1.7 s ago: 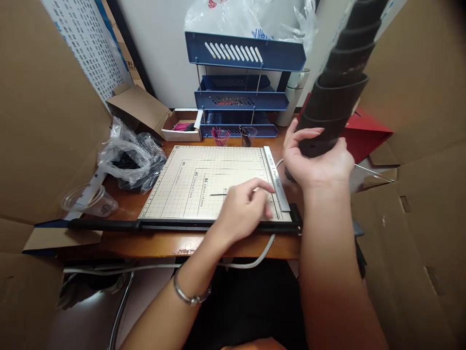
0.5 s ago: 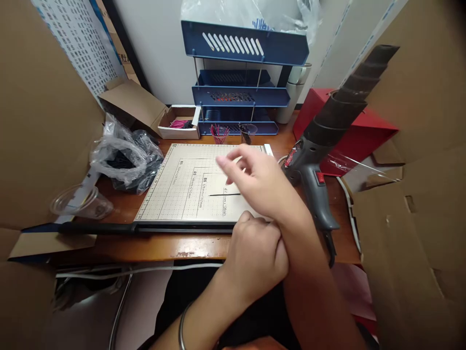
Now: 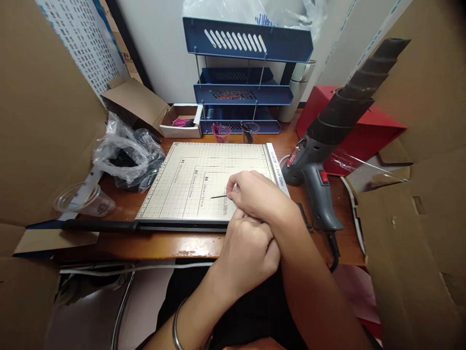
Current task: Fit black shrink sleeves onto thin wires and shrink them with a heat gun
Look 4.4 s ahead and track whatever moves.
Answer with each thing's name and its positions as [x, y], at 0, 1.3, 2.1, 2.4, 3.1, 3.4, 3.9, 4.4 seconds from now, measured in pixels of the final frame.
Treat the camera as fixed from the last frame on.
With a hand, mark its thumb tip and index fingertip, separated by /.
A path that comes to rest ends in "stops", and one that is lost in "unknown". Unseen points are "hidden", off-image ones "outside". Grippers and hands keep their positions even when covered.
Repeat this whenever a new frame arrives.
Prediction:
thin black wire: [224, 196] [241, 191] [242, 187] [246, 191] [250, 195] [250, 198] stops
left hand: [275, 233]/[279, 245] [231, 188]/[242, 167] [244, 200]/[242, 209] [247, 199]/[250, 207] [254, 202]/[251, 219] [255, 206]/[252, 223] [253, 203]/[254, 213] [255, 204]/[254, 212]
right hand: [233, 194]/[230, 199] [235, 189]/[247, 200] [238, 193]/[239, 192] [242, 189]/[242, 195] [245, 189]/[246, 198] [246, 188]/[246, 196] [245, 194]/[244, 202] [249, 191]/[245, 200]

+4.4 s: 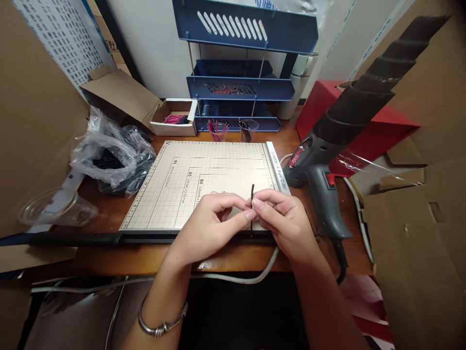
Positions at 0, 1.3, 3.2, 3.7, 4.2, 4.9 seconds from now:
left hand: [257, 212]/[255, 222] [256, 209]/[252, 222] [258, 211]/[255, 221] [255, 208]/[253, 217] [250, 205]/[250, 215] [251, 204]/[252, 217]

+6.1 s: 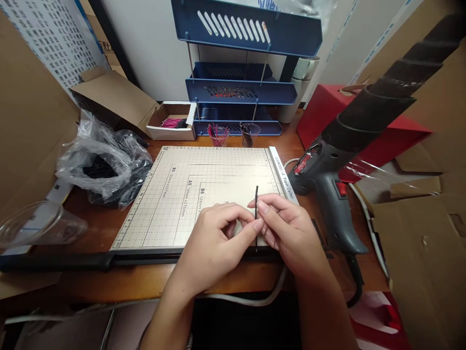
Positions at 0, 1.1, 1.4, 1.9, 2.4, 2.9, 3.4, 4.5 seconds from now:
thin black wire: [256, 219] [256, 220] [256, 223] [238, 218] [241, 230] [252, 219] [258, 217] [258, 219]
left hand: [260, 221]/[259, 237] [258, 221]/[260, 240] [258, 222]/[256, 243] [243, 214]/[231, 238] [246, 216]/[239, 248] [255, 215]/[250, 238] [260, 219]/[258, 237] [259, 222]/[261, 235]
right hand: [254, 201]/[245, 211] [253, 202]/[249, 212] [258, 197]/[252, 212] [248, 211]/[253, 205] [247, 211]/[245, 210] [253, 205]/[253, 220] [254, 204]/[252, 214] [253, 212]/[253, 217]

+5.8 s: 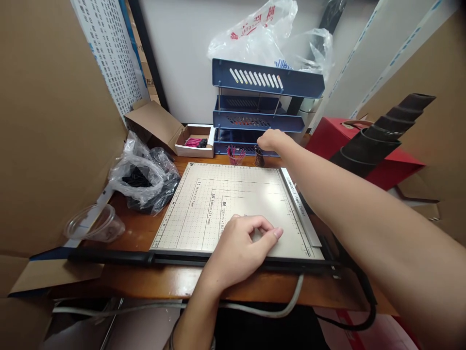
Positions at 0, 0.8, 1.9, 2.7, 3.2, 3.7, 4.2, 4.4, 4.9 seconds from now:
thin black wire: hidden hidden [235, 150] [247, 203] [255, 211] [258, 218] [256, 220] stops
left hand: [281, 229]/[276, 247] [281, 228]/[274, 247] [280, 229]/[275, 247] [258, 206]/[265, 209] [260, 208]/[267, 216] [252, 203]/[260, 209] [259, 207]/[259, 218] [254, 203]/[259, 221] [254, 202]/[259, 221]
right hand: [254, 139]/[262, 138] [229, 151]/[234, 148] [233, 143]/[238, 144] [263, 204]/[259, 207] [253, 229]/[249, 233] [255, 227]/[247, 236] [252, 234]/[248, 244] [253, 234]/[253, 253] [252, 234]/[251, 246]

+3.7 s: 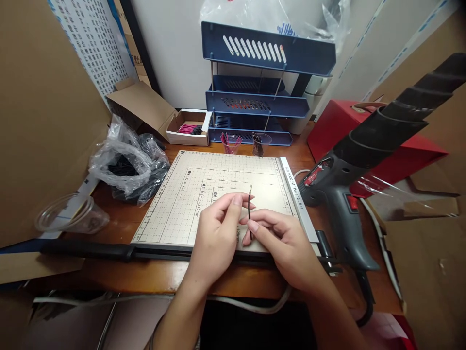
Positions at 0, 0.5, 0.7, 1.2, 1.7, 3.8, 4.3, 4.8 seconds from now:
thin black wire: [249, 211] [247, 213] [246, 218] [247, 217] [247, 217] [238, 194] [245, 197] [249, 202]
left hand: [242, 195]/[252, 202] [250, 200]/[250, 211] [245, 195]/[249, 215] [244, 194]/[250, 214] [244, 200]/[251, 215] [239, 187]/[239, 210] [249, 193]/[244, 216] [253, 198]/[251, 219]
right hand: [244, 221]/[236, 230] [241, 228]/[237, 239] [242, 229]/[242, 248] [241, 229]/[240, 241] [238, 232]/[241, 238] unknown

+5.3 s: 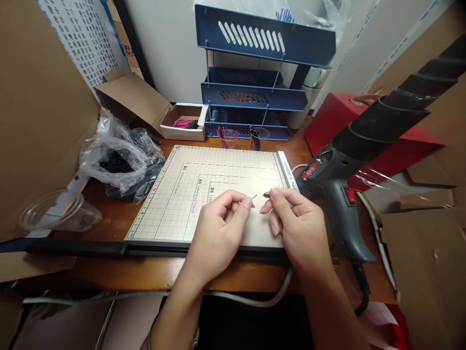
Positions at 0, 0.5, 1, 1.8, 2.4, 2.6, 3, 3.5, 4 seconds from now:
thin black wire: [250, 201] [256, 205] [255, 204] [255, 208] [256, 208] stops
short black shrink sleeve: [267, 195] [265, 201] [263, 201] [263, 202] [264, 201] [266, 201] [266, 201] [265, 202] [264, 205]
left hand: [252, 200]/[251, 214] [259, 205]/[255, 218] [258, 206]/[255, 217] [259, 210]/[257, 216] [260, 209]/[259, 214] [262, 209]/[259, 214] [261, 208]/[259, 215] [262, 209]/[260, 214] [261, 214]/[259, 222]
right hand: [266, 187]/[261, 201] [265, 188]/[266, 213] [261, 198]/[258, 205] [266, 197]/[256, 195] [257, 207]/[258, 194] [257, 209]/[264, 196] [256, 208]/[264, 196] [260, 204]/[262, 200] [255, 211]/[259, 197]

